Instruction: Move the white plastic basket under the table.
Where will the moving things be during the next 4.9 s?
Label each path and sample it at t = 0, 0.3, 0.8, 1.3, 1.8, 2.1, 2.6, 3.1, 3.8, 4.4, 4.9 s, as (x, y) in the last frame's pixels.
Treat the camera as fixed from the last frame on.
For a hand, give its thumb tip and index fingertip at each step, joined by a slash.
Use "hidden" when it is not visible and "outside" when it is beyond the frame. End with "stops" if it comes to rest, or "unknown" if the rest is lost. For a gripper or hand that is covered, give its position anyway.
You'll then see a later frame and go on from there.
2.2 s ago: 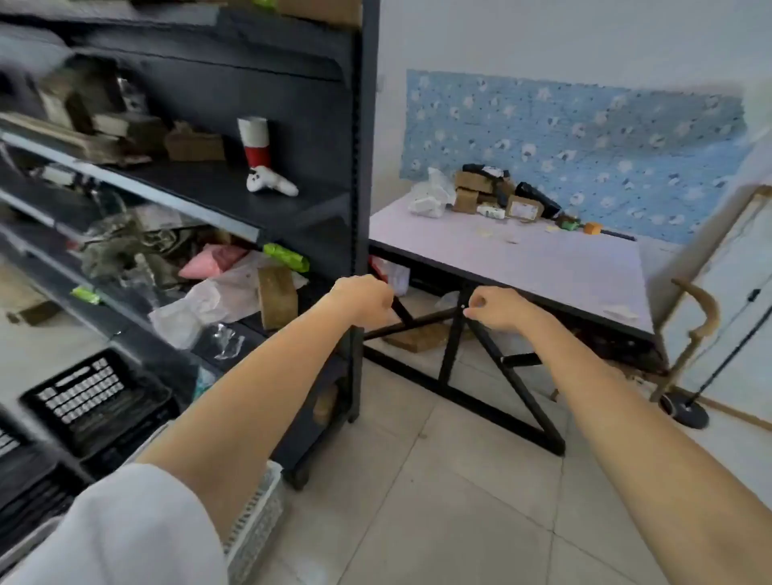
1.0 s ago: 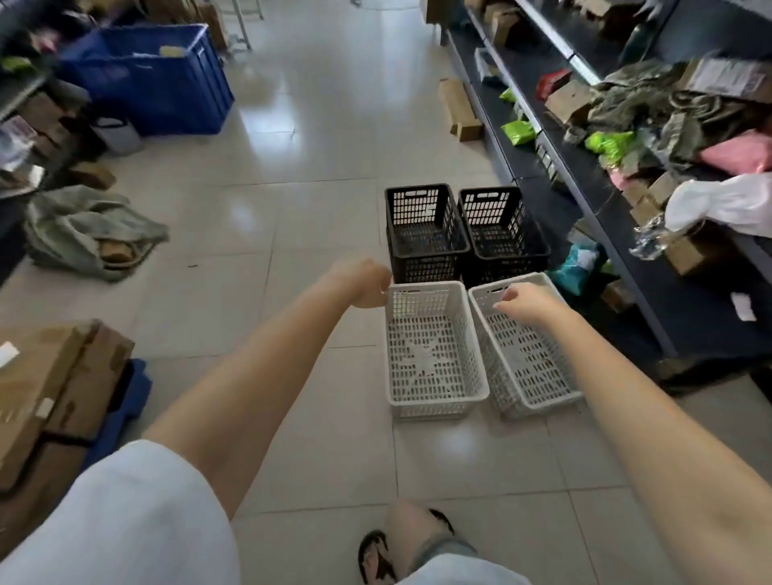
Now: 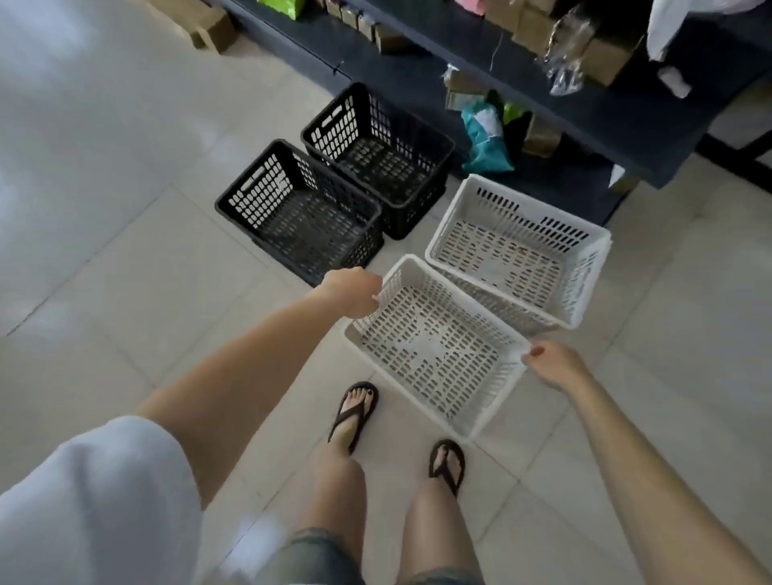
white plastic basket: (434, 346) (434, 346) (432, 348) (433, 360) (514, 384) (620, 379) outside outside (770, 227) outside outside
left hand: (373, 297)/(374, 288) (373, 284)/(378, 278) (375, 303)/(380, 292) (375, 300)/(382, 298) (450, 290)/(458, 285) (559, 268)/(564, 259) (752, 205)/(746, 209) outside (754, 164)/(756, 164) outside/(766, 165) outside
right hand: (525, 358)/(530, 368) (491, 368)/(496, 374) (485, 387)/(498, 384) (513, 418)/(510, 406) (661, 464)/(645, 449) outside outside outside outside outside outside

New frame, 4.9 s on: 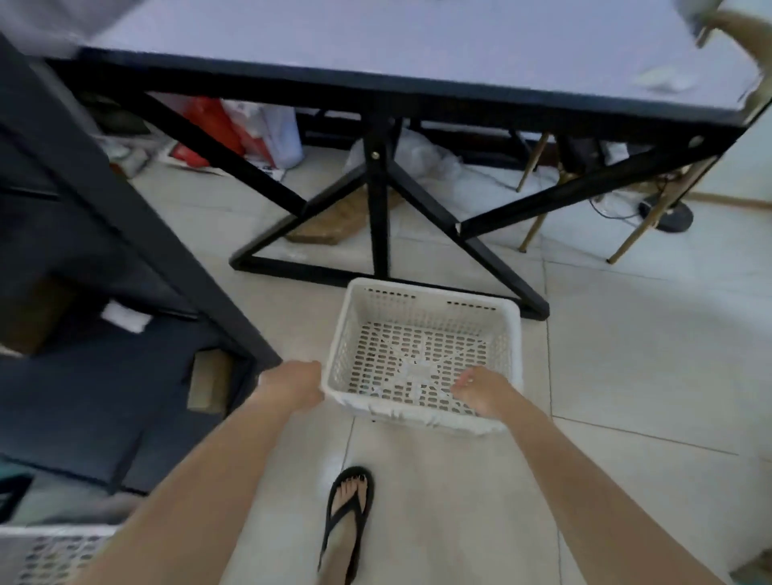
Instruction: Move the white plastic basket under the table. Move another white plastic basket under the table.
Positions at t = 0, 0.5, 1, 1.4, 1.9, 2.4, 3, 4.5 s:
white plastic basket: (54, 557) (54, 557) (54, 557) (54, 557) (54, 557) (54, 557) outside (405, 448)
left hand: (315, 387)/(313, 376) outside unknown
right hand: (453, 383)/(460, 386) outside unknown

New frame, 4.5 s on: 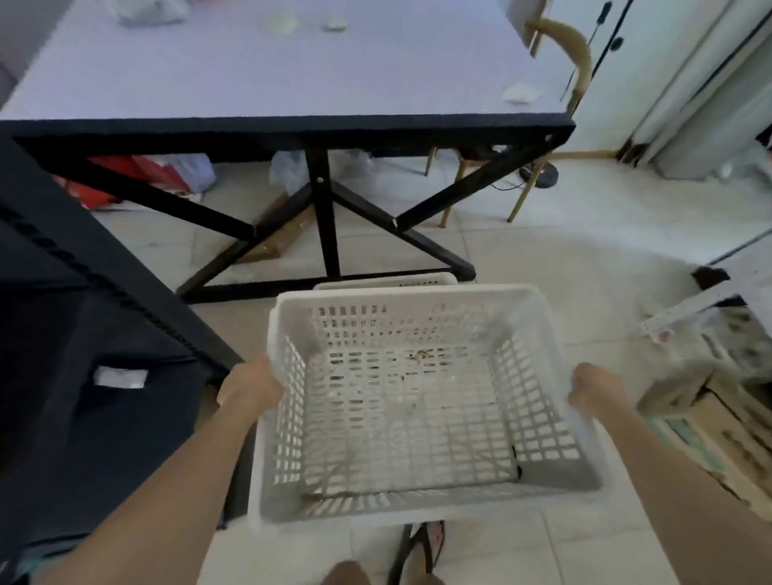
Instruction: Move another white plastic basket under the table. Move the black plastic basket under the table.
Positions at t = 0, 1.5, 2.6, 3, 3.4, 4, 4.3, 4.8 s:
white plastic basket: (416, 404) (398, 283) (399, 281) (396, 279) (395, 279) (422, 286) (422, 286) hidden
left hand: (269, 388)/(265, 372) (307, 281)/(295, 268) (308, 283)/(297, 267) (306, 283)/(298, 269) (304, 282)/(295, 270) (279, 319)/(270, 315) (135, 571)/(133, 557) unknown
right hand: (578, 394)/(581, 388) (507, 278)/(507, 276) (504, 281)/(509, 276) (503, 280)/(509, 275) (503, 280)/(508, 273) (439, 277)/(436, 276) (303, 381)/(303, 382) unknown

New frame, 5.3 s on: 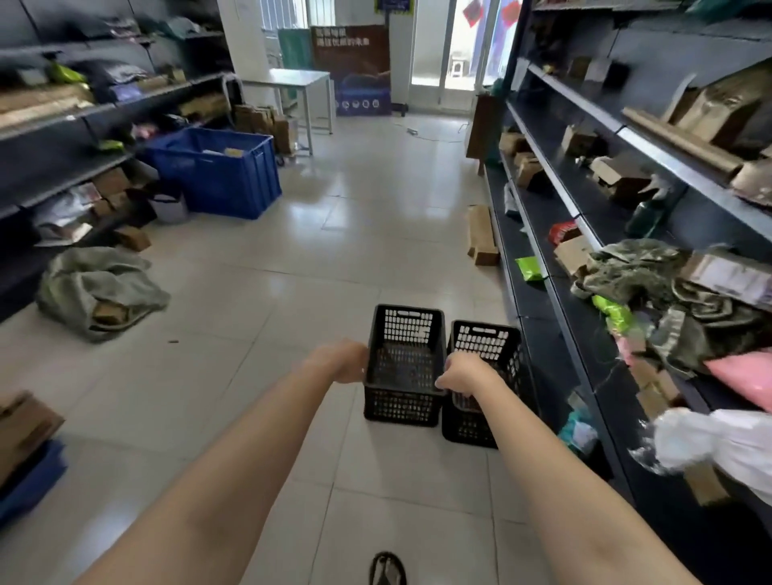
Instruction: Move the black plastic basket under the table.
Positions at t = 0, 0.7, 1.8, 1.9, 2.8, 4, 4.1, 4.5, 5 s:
black plastic basket: (404, 364) (404, 364) (404, 364) (404, 364) (406, 358) (426, 486) (441, 531) outside outside
left hand: (362, 372)/(360, 363) (332, 258)/(335, 257) (401, 264)/(406, 267) (407, 272)/(412, 275) (408, 307)/(413, 311) (477, 367)/(484, 377) (501, 399)/(511, 413) outside outside
right hand: (437, 386)/(446, 382) (377, 280)/(387, 283) (414, 311)/(421, 318) (415, 323)/(422, 330) (392, 385)/(406, 391) outside outside outside unknown

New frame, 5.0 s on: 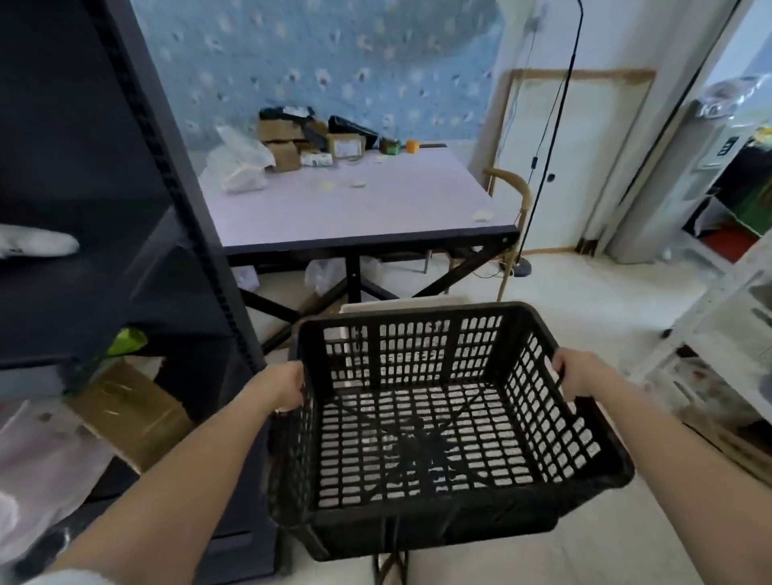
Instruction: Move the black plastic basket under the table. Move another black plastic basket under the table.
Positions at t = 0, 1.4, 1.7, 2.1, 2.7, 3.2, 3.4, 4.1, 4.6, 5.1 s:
black plastic basket: (434, 428) (417, 294) (419, 296) (420, 297) (422, 300) (421, 299) (422, 295) (412, 307) stops
left hand: (293, 397)/(297, 390) (334, 280)/(335, 272) (338, 283)/(338, 276) (340, 284)/(341, 277) (340, 302)/(341, 290) (348, 301)/(343, 287) (352, 295)/(340, 284) (179, 544)/(163, 537) unknown
right hand: (567, 395)/(559, 373) (498, 265)/(494, 263) (503, 268)/(497, 263) (506, 273)/(499, 265) (513, 282)/(512, 283) (516, 284)/(513, 283) (490, 269)/(486, 264) (268, 386)/(266, 383) outside outside

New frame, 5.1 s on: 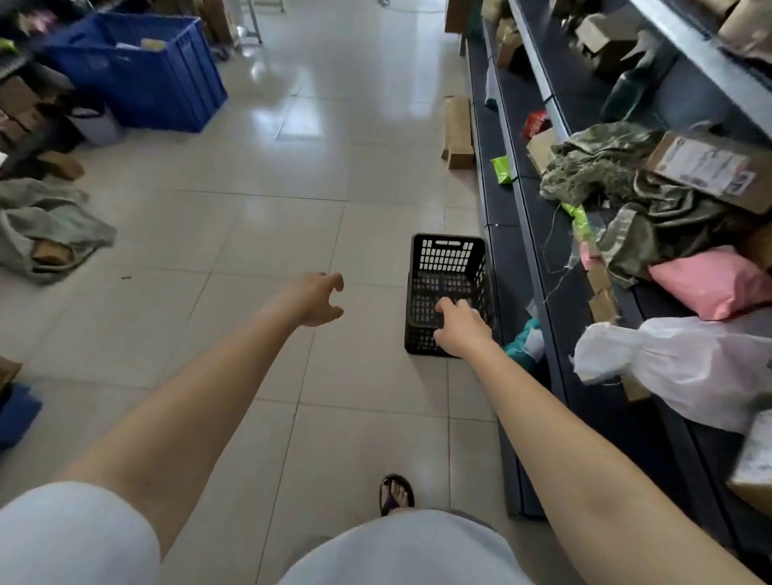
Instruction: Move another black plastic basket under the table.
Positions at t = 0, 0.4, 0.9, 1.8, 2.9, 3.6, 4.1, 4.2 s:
black plastic basket: (448, 293) (448, 293) (448, 293) (448, 293) (424, 284) (416, 333) (401, 463) (399, 498)
left hand: (342, 310)/(337, 289) (350, 232)/(353, 220) (381, 183)/(393, 176) (437, 221)/(447, 221) (424, 223)/(436, 227) (454, 238)/(477, 251) (486, 342)/(525, 372) (493, 371)/(545, 407)
right hand: (442, 331)/(440, 311) (423, 278)/(428, 267) (415, 252)/(427, 249) (437, 294)/(450, 301) (413, 323)/(425, 328) (370, 397)/(384, 409) outside outside

